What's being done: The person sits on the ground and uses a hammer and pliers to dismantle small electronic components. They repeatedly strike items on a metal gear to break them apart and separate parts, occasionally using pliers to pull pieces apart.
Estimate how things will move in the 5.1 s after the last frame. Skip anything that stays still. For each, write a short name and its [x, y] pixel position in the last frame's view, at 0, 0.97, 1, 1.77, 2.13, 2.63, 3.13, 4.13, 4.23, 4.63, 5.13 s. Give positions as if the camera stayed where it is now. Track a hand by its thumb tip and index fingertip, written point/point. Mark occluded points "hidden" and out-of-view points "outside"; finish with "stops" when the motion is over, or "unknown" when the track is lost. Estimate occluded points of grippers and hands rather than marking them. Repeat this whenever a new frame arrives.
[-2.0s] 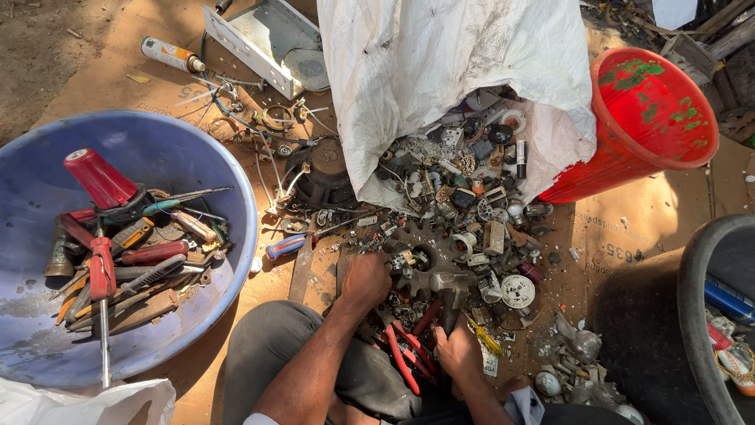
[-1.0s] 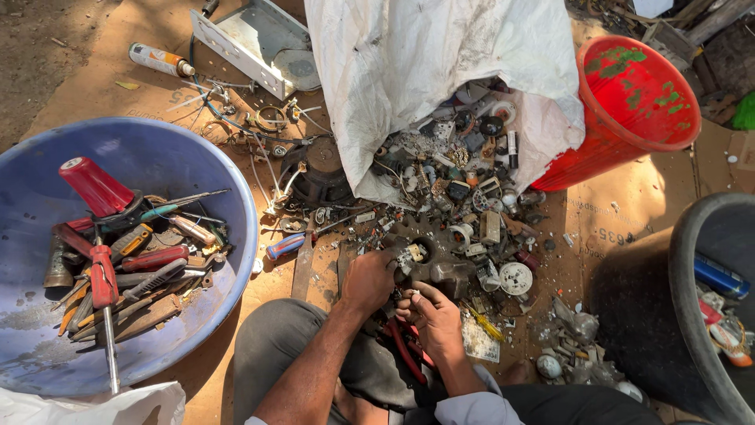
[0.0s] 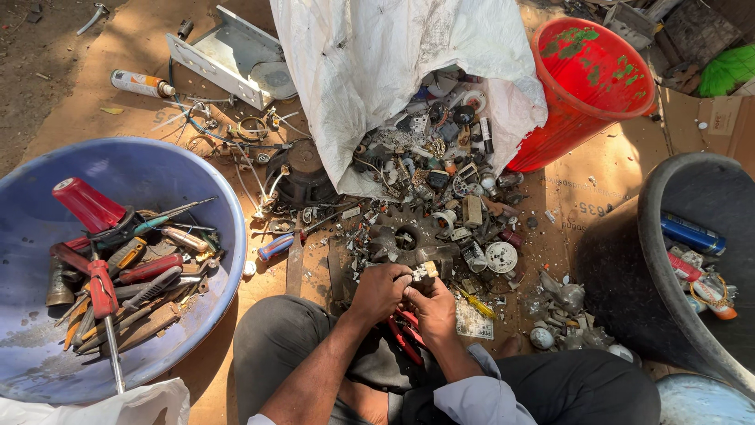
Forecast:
small white and brass electrical component: [425, 273] [423, 268] [423, 267] [407, 247] [417, 257] [431, 273] [435, 289] [430, 302] [430, 299] [429, 299] [409, 266]
left hand: [409, 277]/[410, 274] [412, 279]/[413, 273] [412, 278]/[412, 273] [397, 260]/[394, 255] [402, 262]/[403, 256] [407, 278]/[417, 270] [416, 294]/[425, 288] [406, 303]/[428, 291] [403, 301]/[424, 291] [410, 292]/[419, 286] [390, 263]/[393, 259]
right hand: [408, 289]/[410, 279] [418, 286]/[414, 279] [419, 286]/[413, 279] [417, 296]/[411, 281] [617, 383]/[623, 373] [529, 332]/[531, 310] [437, 294]/[429, 289] [442, 287]/[429, 283] [442, 287]/[429, 284] [441, 287]/[429, 283] [440, 287]/[435, 276]

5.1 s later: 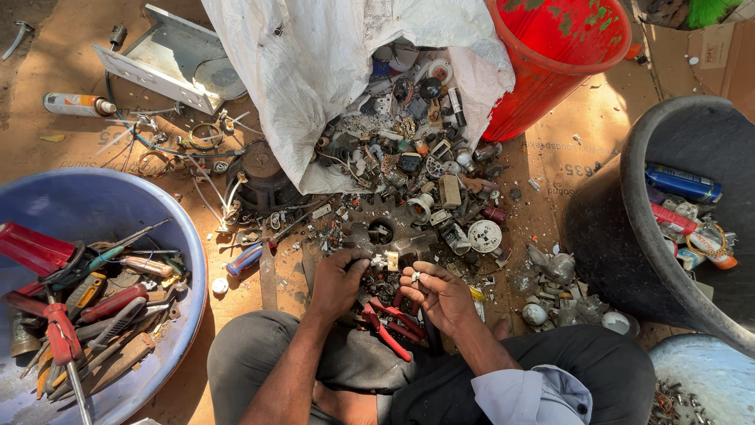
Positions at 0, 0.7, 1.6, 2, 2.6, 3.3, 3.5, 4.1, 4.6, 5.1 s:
small white and brass electrical component: [386, 261] [396, 285] [401, 278] [402, 280] [402, 285] [387, 285] [390, 283] hidden hidden [377, 253]
small broken white and metal bits: [415, 276] hidden hidden hidden hidden [423, 297] [430, 302] [432, 293] [426, 291] [424, 283]
left hand: [365, 261]/[367, 256] [392, 274]/[391, 274] [398, 279]/[403, 277] [396, 279]/[399, 279] [396, 277]/[404, 279] [384, 270]/[398, 268] [387, 283]/[399, 270] [383, 299]/[402, 296] [429, 309]/[420, 298] [375, 265]/[380, 260]
right hand: [422, 276]/[416, 265] [409, 282]/[400, 276] [407, 282]/[402, 282] [411, 280]/[406, 280] [408, 284]/[405, 276] [418, 275]/[414, 271] [422, 272]/[418, 270] [431, 261]/[428, 263] [439, 261]/[434, 261] [440, 260]/[430, 263]

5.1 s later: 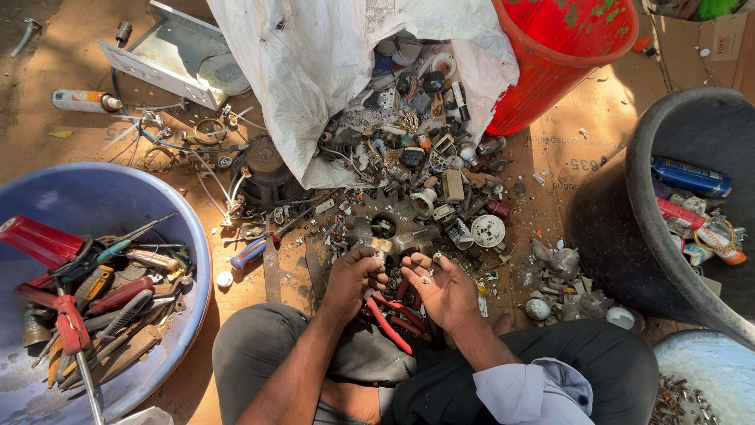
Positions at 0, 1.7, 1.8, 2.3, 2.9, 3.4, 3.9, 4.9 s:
metal hammer with dark handle: [427, 295] [427, 295] [427, 295] [427, 295] [429, 294] [421, 291] [423, 292] [438, 284]
small white and brass electrical component: [380, 249] [379, 251] [376, 251] [375, 268] [365, 255] [378, 260] [391, 265] [357, 252]
small broken white and metal bits: [426, 279] hidden hidden [447, 302] hidden hidden hidden hidden
left hand: [377, 260]/[382, 255] [385, 267]/[376, 261] [382, 265]/[374, 259] [376, 278]/[378, 259] [361, 257]/[371, 256] [360, 258]/[368, 254] [388, 271]/[375, 253] [368, 251]/[366, 255]

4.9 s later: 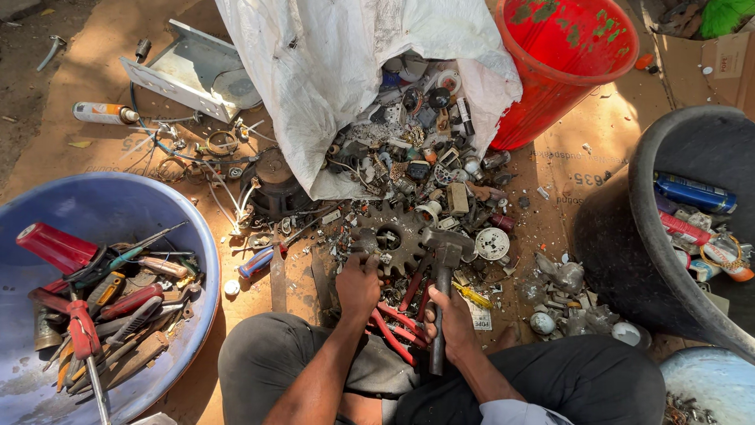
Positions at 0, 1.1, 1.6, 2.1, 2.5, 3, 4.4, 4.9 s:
metal hammer with dark handle: [442, 290] [433, 282] [431, 289] [425, 289] [412, 289] [415, 289] [447, 291] [426, 282]
left hand: [375, 257]/[373, 262] [380, 255]/[376, 271] [375, 257]/[375, 270] [374, 259]/[373, 270] [371, 266]/[367, 251] [379, 270]/[374, 251] [333, 240]/[338, 251] [338, 239]/[342, 249]
right hand: [434, 292]/[431, 292] [428, 303]/[438, 282] [424, 306]/[435, 281] [419, 306]/[430, 279] [414, 308]/[420, 285] [410, 302]/[412, 287] [433, 309]/[443, 284] [427, 293]/[428, 282]

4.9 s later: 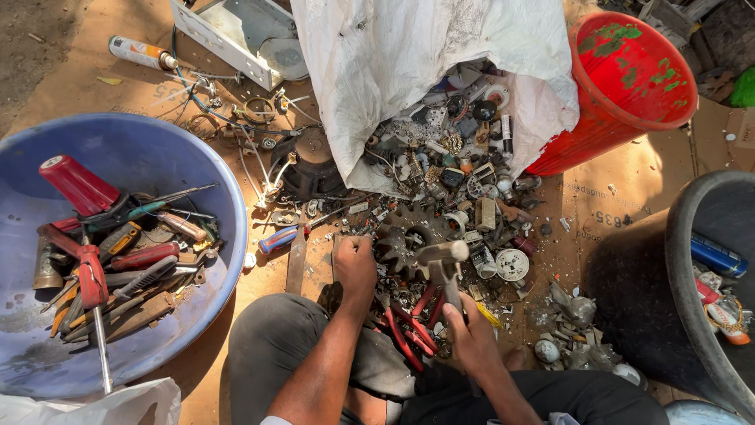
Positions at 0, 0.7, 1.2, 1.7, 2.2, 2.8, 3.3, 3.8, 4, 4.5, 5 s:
metal hammer with dark handle: [452, 295] [452, 297] [464, 303] [446, 297] [451, 295] [462, 299] [465, 305] [470, 303] [469, 302] [469, 311] [466, 310]
left hand: [366, 233]/[366, 244] [376, 239]/[376, 242] [410, 269]/[411, 260] [409, 268]/[408, 260] [409, 266]/[406, 262] [417, 270]/[414, 263] [396, 254]/[397, 257] outside outside/[617, 419] [419, 275]/[414, 264] [391, 273]/[399, 259]
right hand: [450, 305]/[450, 293] [447, 303]/[446, 295] [463, 302]/[454, 300] [445, 313]/[457, 297] [447, 311]/[460, 295] [455, 304]/[453, 298] [463, 301]/[453, 306] [467, 300]/[456, 306] [466, 298]/[454, 307] [468, 306]/[456, 314] [464, 303]/[453, 309]

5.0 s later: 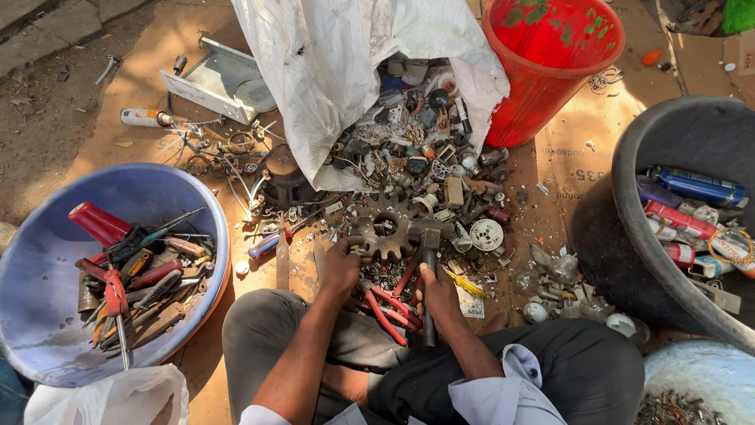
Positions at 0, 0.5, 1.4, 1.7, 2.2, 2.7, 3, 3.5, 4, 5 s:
metal hammer with dark handle: [429, 273] [428, 269] [426, 270] [426, 271] [415, 266] [403, 262] [405, 263] [429, 261] [427, 256] [422, 263]
small brass terminal piece: [357, 249] [372, 234] [370, 236] [376, 239] hidden hidden hidden [372, 238] [368, 239] [363, 248]
left hand: [359, 253]/[366, 240] [368, 235]/[376, 225] [364, 235]/[373, 228] [374, 237]/[374, 229] [367, 246]/[368, 226] [368, 254]/[368, 230] [370, 250]/[366, 232] [368, 249]/[367, 231] [365, 249]/[366, 231] [360, 247]/[362, 240]
right hand: [424, 266]/[419, 275] [421, 264]/[417, 270] [420, 264]/[416, 271] [419, 264]/[415, 271] [407, 272]/[415, 264] [401, 278]/[410, 257] [401, 277]/[410, 253] [409, 268]/[423, 241] [406, 266]/[418, 240] [412, 269]/[417, 256]

